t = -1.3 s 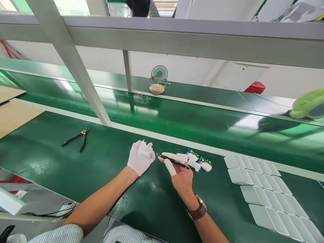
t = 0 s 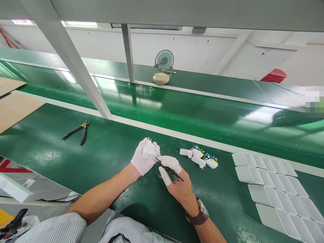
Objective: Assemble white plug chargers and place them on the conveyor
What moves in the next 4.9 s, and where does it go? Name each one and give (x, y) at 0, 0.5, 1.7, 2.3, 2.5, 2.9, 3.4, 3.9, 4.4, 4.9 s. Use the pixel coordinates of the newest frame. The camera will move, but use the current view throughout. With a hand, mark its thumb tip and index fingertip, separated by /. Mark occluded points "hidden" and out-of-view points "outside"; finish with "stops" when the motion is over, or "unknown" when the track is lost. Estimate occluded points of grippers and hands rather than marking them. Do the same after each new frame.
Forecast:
white plug charger: (149, 151) (149, 154) (151, 152) (149, 148) (149, 147) (156, 141) (148, 106) (81, 96) stops
black tweezers: (170, 170) (168, 171) (165, 165) (178, 158) (179, 159) (175, 157) (168, 155) (163, 153) (151, 148) (69, 124)
left hand: (148, 138)/(154, 141) (150, 139)/(155, 144) (155, 145)/(155, 146) (151, 149)/(149, 138) (142, 135)/(147, 138) (158, 140)/(154, 134) (153, 110)/(148, 103) (151, 137)/(149, 128) (144, 150)/(147, 148) (69, 124)/(70, 122)
right hand: (163, 167)/(160, 161) (161, 167)/(157, 165) (159, 163)/(156, 161) (174, 155)/(172, 150) (173, 156)/(170, 149) (161, 162)/(155, 156) (161, 163)/(155, 154) (167, 159)/(165, 149) (172, 157)/(169, 149) (166, 159)/(165, 159)

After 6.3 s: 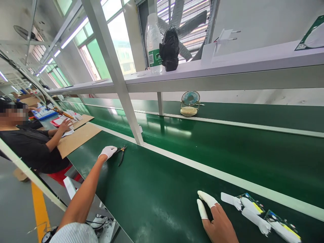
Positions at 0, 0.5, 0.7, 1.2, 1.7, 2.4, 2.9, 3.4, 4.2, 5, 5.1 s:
white charger shell: outside outside outside outside outside (191, 179) (193, 183) (194, 180) (193, 181) stops
circuit board with plug cap: (283, 228) (283, 228) (283, 228) (283, 228) (283, 228) (278, 225) outside (210, 222) (210, 222) (215, 225) (215, 226)
circuit board with plug cap: (251, 205) (251, 205) (251, 205) (251, 205) (251, 205) (251, 205) (251, 205) (251, 206) (268, 210) (276, 215) (276, 215)
left hand: (118, 147)/(117, 148) (117, 147)/(116, 147) (116, 140)/(117, 139) (195, 196)/(198, 181) (226, 209)/(230, 192) (196, 183)/(195, 170) (196, 189)/(196, 172) (191, 182)/(190, 166) (195, 190)/(193, 169) (198, 194)/(195, 167) (198, 195)/(195, 167)
right hand: (200, 203)/(197, 197) (200, 203)/(196, 200) (199, 203)/(196, 199) (227, 215)/(218, 200) outside (297, 242)/(278, 222) outside/(258, 223) (235, 207)/(234, 201) (270, 212)/(272, 207) (224, 234)/(221, 208) outside/(217, 212)

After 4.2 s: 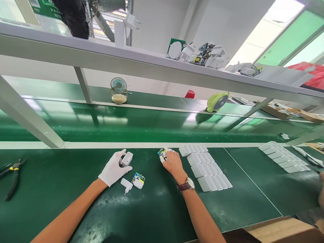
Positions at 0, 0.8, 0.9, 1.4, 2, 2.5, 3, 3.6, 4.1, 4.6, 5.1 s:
white charger shell: (127, 159) (126, 160) (126, 159) (124, 159) (131, 164) (130, 166) (129, 167) (129, 167) (129, 168) (131, 165) (134, 162)
circuit board with plug cap: (138, 180) (141, 180) (141, 181) (142, 167) (146, 158) (139, 163) (135, 166) (134, 166) (133, 166) (133, 163) (133, 160)
left hand: (128, 165)/(125, 149) (130, 166)/(126, 146) (130, 167)/(126, 147) (127, 166)/(123, 144) (129, 175)/(128, 151) (128, 170)/(130, 162) (129, 174)/(129, 173) stops
right hand: (163, 154)/(164, 151) (146, 182)/(143, 167) (148, 185)/(141, 171) (147, 171)/(142, 160) (150, 163)/(147, 151) (144, 170)/(142, 158) (141, 173)/(138, 159) (141, 173)/(136, 159) (139, 174)/(135, 160) (143, 169)/(138, 160) (138, 171)/(132, 164)

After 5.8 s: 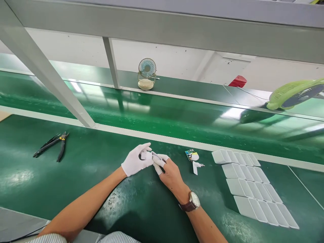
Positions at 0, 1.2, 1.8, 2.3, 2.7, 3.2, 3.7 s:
white charger shell: (150, 157) (158, 167) (155, 164) (154, 163) (118, 119) (60, 108) (60, 108)
circuit board with plug cap: (148, 155) (158, 164) (154, 162) (155, 160) (117, 116) (50, 103) (50, 103)
left hand: (151, 159)/(149, 144) (158, 166)/(154, 151) (155, 166)/(153, 153) (153, 160)/(150, 155) (125, 118)/(122, 118) (150, 201)/(158, 200) (182, 150)/(183, 148)
right hand: (156, 162)/(150, 154) (162, 158)/(153, 154) (160, 159)/(153, 154) (159, 166)/(153, 158) (170, 159)/(165, 152) (174, 156)/(171, 148) (158, 163)/(156, 161)

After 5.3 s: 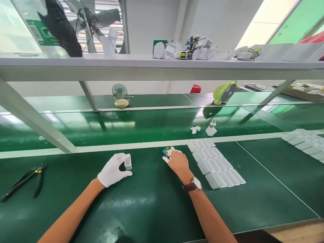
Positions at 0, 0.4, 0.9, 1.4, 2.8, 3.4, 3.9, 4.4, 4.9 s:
white charger shell: (128, 162) (130, 158) (129, 160) (132, 165) (132, 168) (132, 168) (134, 169) (136, 166) (136, 165)
circuit board with plug cap: (168, 153) (150, 153) (142, 156) (138, 159) (135, 162) (135, 162) (135, 164) (131, 167) (129, 167)
left hand: (128, 170)/(129, 156) (130, 166)/(130, 151) (129, 166)/(128, 151) (133, 169)/(131, 154) (134, 172)/(134, 157) (133, 172)/(134, 157) (135, 172)/(135, 159) (131, 168)/(134, 160) (125, 146)/(125, 137)
right hand: (166, 154)/(169, 153) (151, 157)/(151, 146) (143, 158)/(143, 153) (143, 165)/(140, 154) (141, 166)/(136, 154) (141, 167)/(136, 152) (137, 169)/(135, 157) (140, 165)/(134, 158) (138, 167)/(131, 162)

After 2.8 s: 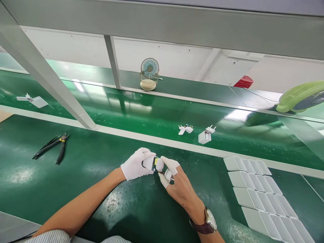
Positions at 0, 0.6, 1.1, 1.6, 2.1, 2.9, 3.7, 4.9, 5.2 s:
white charger shell: (149, 163) (148, 163) (150, 164) (154, 163) (156, 164) (151, 168) (159, 166) (155, 167) (154, 166)
circuit board with plug cap: (158, 164) (158, 164) (156, 165) (150, 166) (149, 166) (142, 169) (150, 164) (155, 161) (154, 161)
circuit board with plug cap: (186, 129) (186, 129) (186, 129) (186, 129) (186, 129) (144, 110) (194, 167) stops
left hand: (151, 170)/(155, 155) (150, 170)/(155, 155) (153, 172)/(156, 157) (149, 165)/(153, 156) (145, 137)/(148, 127) (151, 115)/(147, 109) (184, 142)/(183, 136) (148, 173)/(154, 154) (152, 168)/(154, 156)
right hand: (164, 171)/(161, 155) (163, 171)/(161, 154) (158, 172)/(158, 158) (162, 169)/(156, 158) (158, 169)/(152, 161) (152, 175)/(146, 168) (158, 172)/(154, 163) stops

